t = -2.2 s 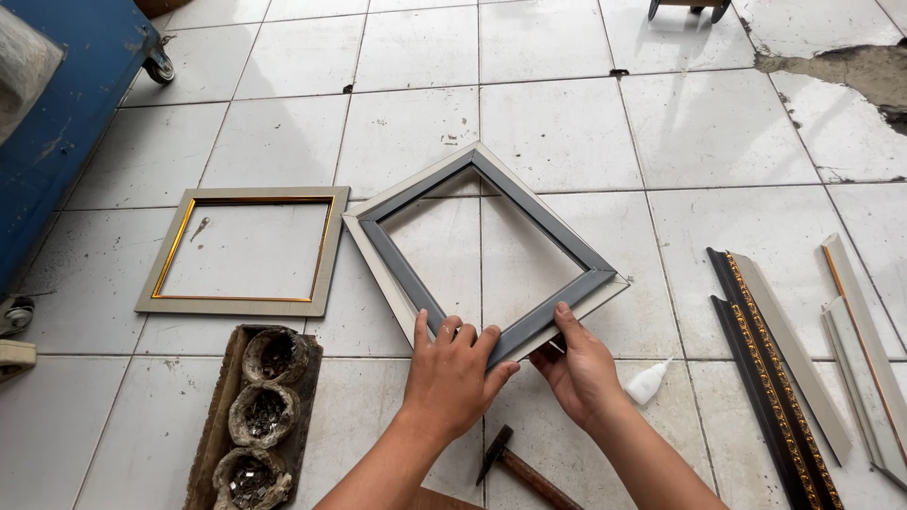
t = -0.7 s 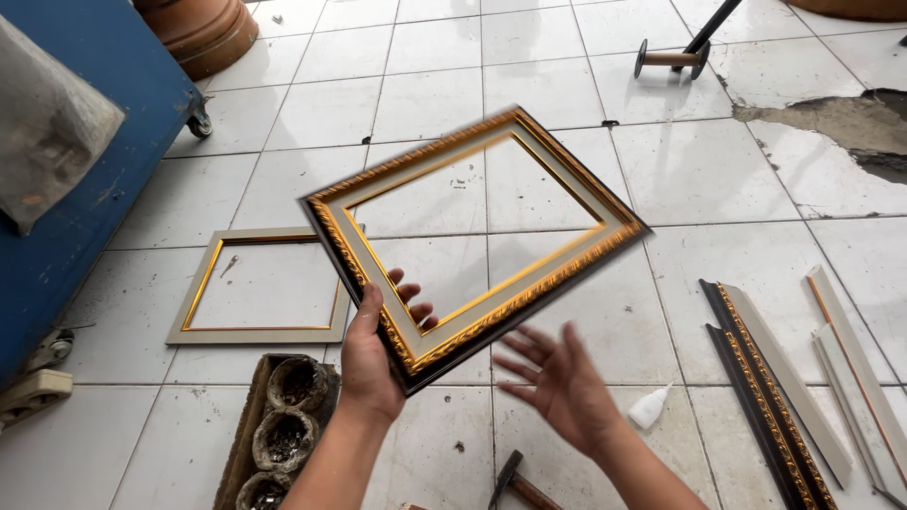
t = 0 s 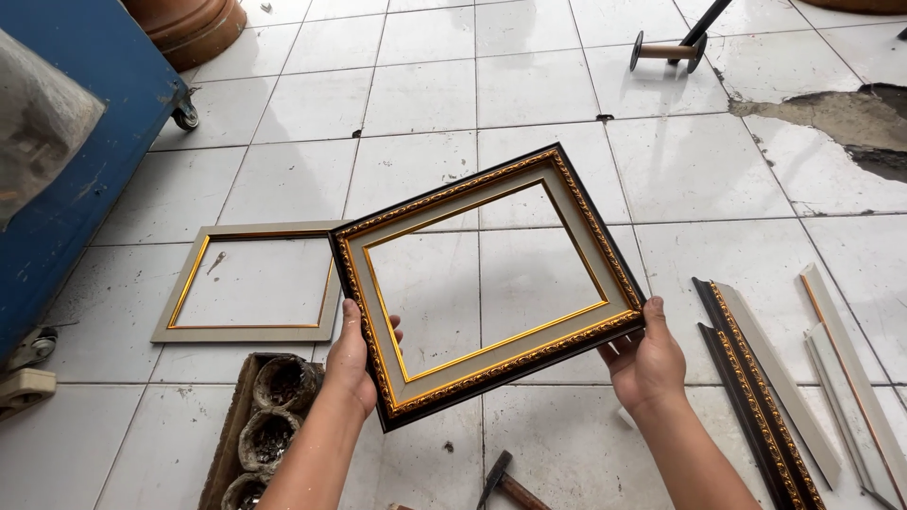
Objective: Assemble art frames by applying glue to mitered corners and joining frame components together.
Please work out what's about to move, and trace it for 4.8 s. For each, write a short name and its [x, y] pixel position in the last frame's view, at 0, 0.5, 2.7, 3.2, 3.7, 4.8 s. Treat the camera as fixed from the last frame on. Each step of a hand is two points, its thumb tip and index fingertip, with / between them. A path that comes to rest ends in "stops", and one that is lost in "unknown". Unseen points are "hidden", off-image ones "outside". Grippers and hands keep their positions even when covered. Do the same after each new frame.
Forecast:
black and gold ornate picture frame: [486, 280] [509, 375] [211, 280] [241, 297] [238, 283] [215, 291]
grey liner frame with gold trim: [252, 282] [252, 282] [252, 282] [252, 282] [252, 282] [401, 242]
left hand: [345, 299]/[375, 309] [381, 298]/[398, 336] [146, 355]/[194, 351] [172, 371]/[212, 378] [173, 354]/[202, 355] [175, 354]/[200, 356]

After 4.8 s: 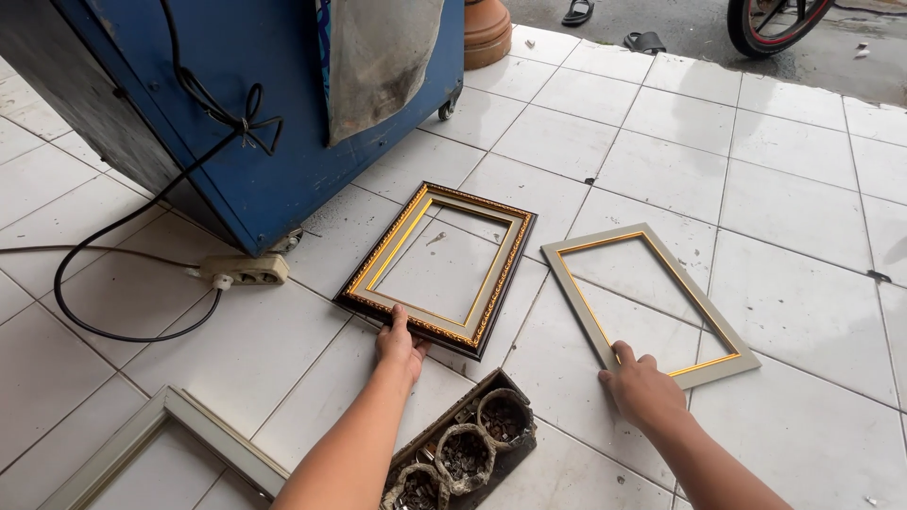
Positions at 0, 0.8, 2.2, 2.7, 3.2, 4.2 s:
grey liner frame with gold trim: [648, 307] [606, 267] [438, 274] stops
left hand: [395, 304]/[403, 313] [427, 341]/[405, 324] outside/[577, 456] outside outside/[514, 485] outside
right hand: [607, 367]/[618, 353] [579, 341]/[597, 341] outside outside outside outside

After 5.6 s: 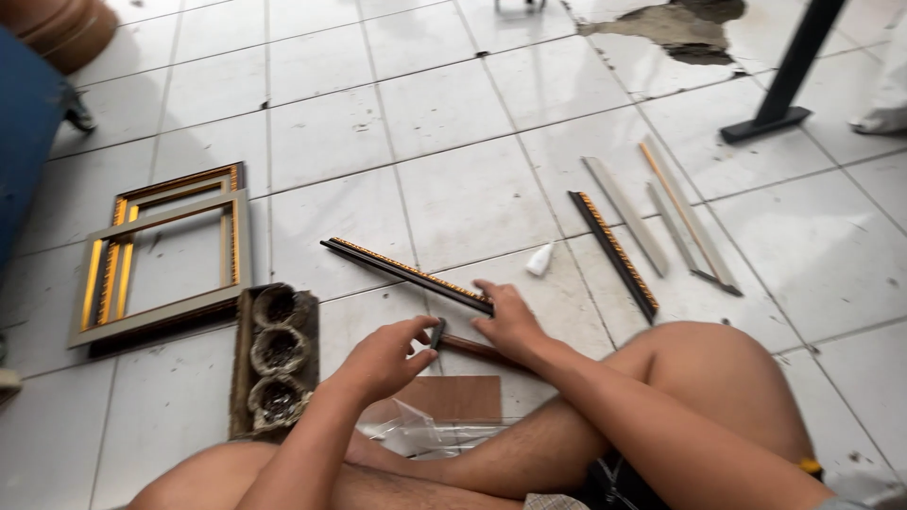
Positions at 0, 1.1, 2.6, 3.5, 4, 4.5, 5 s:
long black and gold moulding strip: [411, 276] [387, 277] [387, 277] [375, 277] stops
short black and gold moulding strip: [614, 255] [612, 258] [478, 195] [471, 225] stops
left hand: [428, 355]/[432, 325] [420, 311]/[417, 264] [452, 283]/[458, 270] [455, 292]/[454, 272] [457, 294]/[455, 276] stops
right hand: [481, 318]/[478, 280] [618, 257]/[619, 244] [466, 274]/[469, 285] [476, 267]/[486, 288] stops

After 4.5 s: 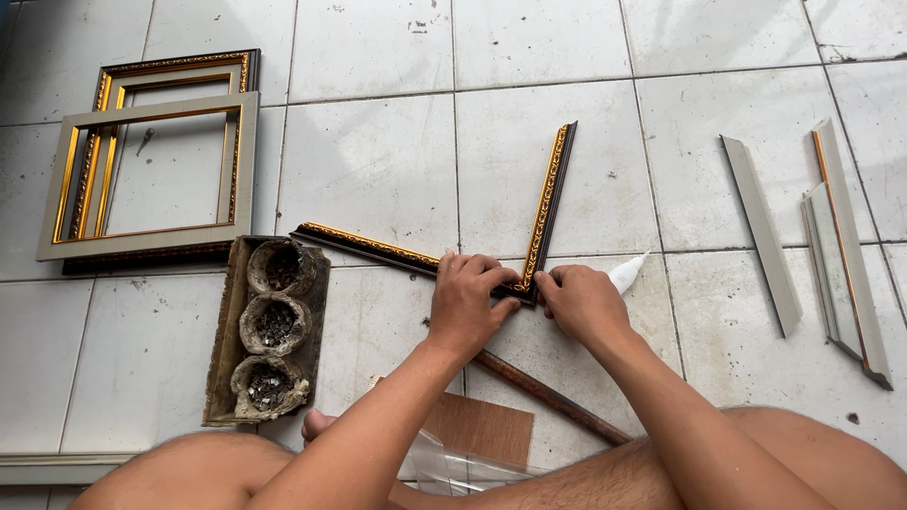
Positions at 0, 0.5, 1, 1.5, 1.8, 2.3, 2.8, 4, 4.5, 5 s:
long black and gold moulding strip: [412, 261] [413, 261] [410, 257] [409, 256] [410, 256] [409, 257] [411, 253] [408, 245] [400, 242] [400, 241]
small white glue bottle: [626, 275] [626, 275] [626, 275] [626, 275] [626, 275] [626, 275] [626, 275] [626, 275] [623, 278] [585, 273]
left hand: [514, 304]/[516, 280] [515, 301]/[515, 278] [512, 299]/[510, 271] [513, 299]/[513, 277] [513, 298]/[512, 281] [514, 299]/[523, 258] [514, 297]/[534, 264] [506, 292]/[531, 275] [505, 289]/[521, 270] [504, 288]/[521, 269]
right hand: [541, 272]/[545, 303] [540, 276]/[544, 307] [537, 275]/[543, 304] [538, 276]/[544, 297] [540, 276]/[544, 298] [540, 276]/[545, 295] [545, 295]/[538, 301] [670, 263]/[672, 288] [621, 264]/[643, 277] [572, 264]/[592, 268]

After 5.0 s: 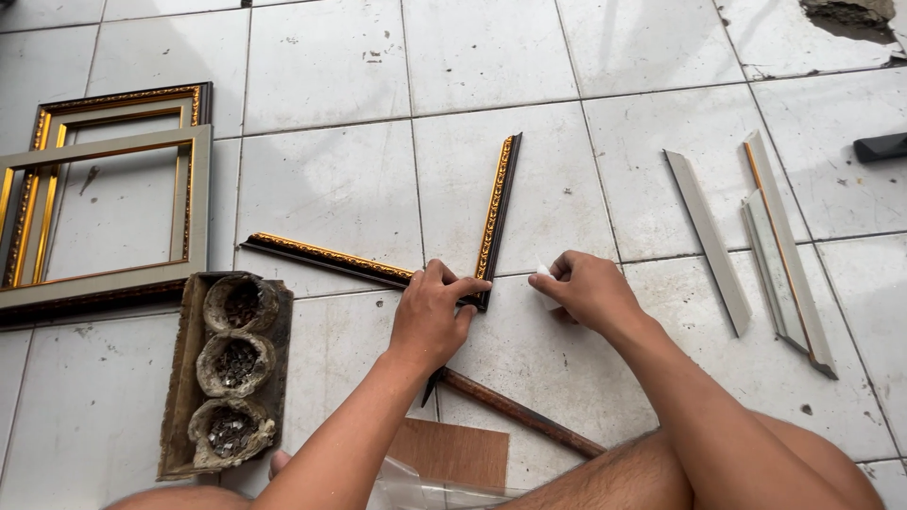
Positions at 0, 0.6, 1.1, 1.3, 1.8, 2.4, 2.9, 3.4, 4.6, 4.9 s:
small white glue bottle: [548, 288] [514, 304] [510, 307] [509, 309] [508, 310] [511, 310] [510, 310] [510, 302] [504, 306] [502, 310]
left hand: [470, 308]/[485, 288] [470, 308]/[484, 286] [470, 307]/[485, 287] [471, 307]/[484, 290] [471, 306]/[486, 280] [469, 297]/[486, 298] [468, 306]/[482, 287] [466, 302]/[464, 280] stops
right hand: [533, 281]/[553, 283] [500, 287]/[509, 295] [498, 282]/[500, 300] [495, 286]/[504, 302] [494, 284]/[503, 302] [495, 289]/[509, 305] [494, 290]/[509, 304] [495, 280]/[507, 294] [485, 293]/[504, 300] [486, 298]/[504, 306]

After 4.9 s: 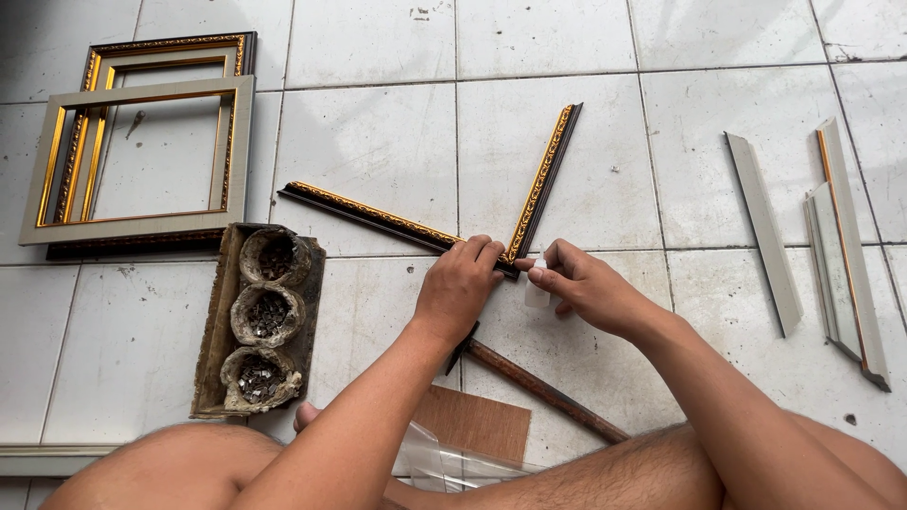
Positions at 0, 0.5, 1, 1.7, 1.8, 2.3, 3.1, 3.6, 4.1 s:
left hand: [499, 275]/[498, 250] [499, 273]/[515, 254] [497, 271]/[515, 261] [497, 268]/[524, 260] [496, 269]/[524, 262] [497, 269]/[522, 263] [498, 272]/[497, 252] [498, 271]/[497, 253] [497, 271]/[501, 246]
right hand: [523, 270]/[538, 281] [527, 272]/[542, 285] [533, 264]/[546, 286] [534, 264]/[544, 283] [533, 265]/[543, 284] [535, 268]/[545, 284] [534, 266]/[544, 282] [536, 256]/[550, 273] [528, 267]/[545, 282]

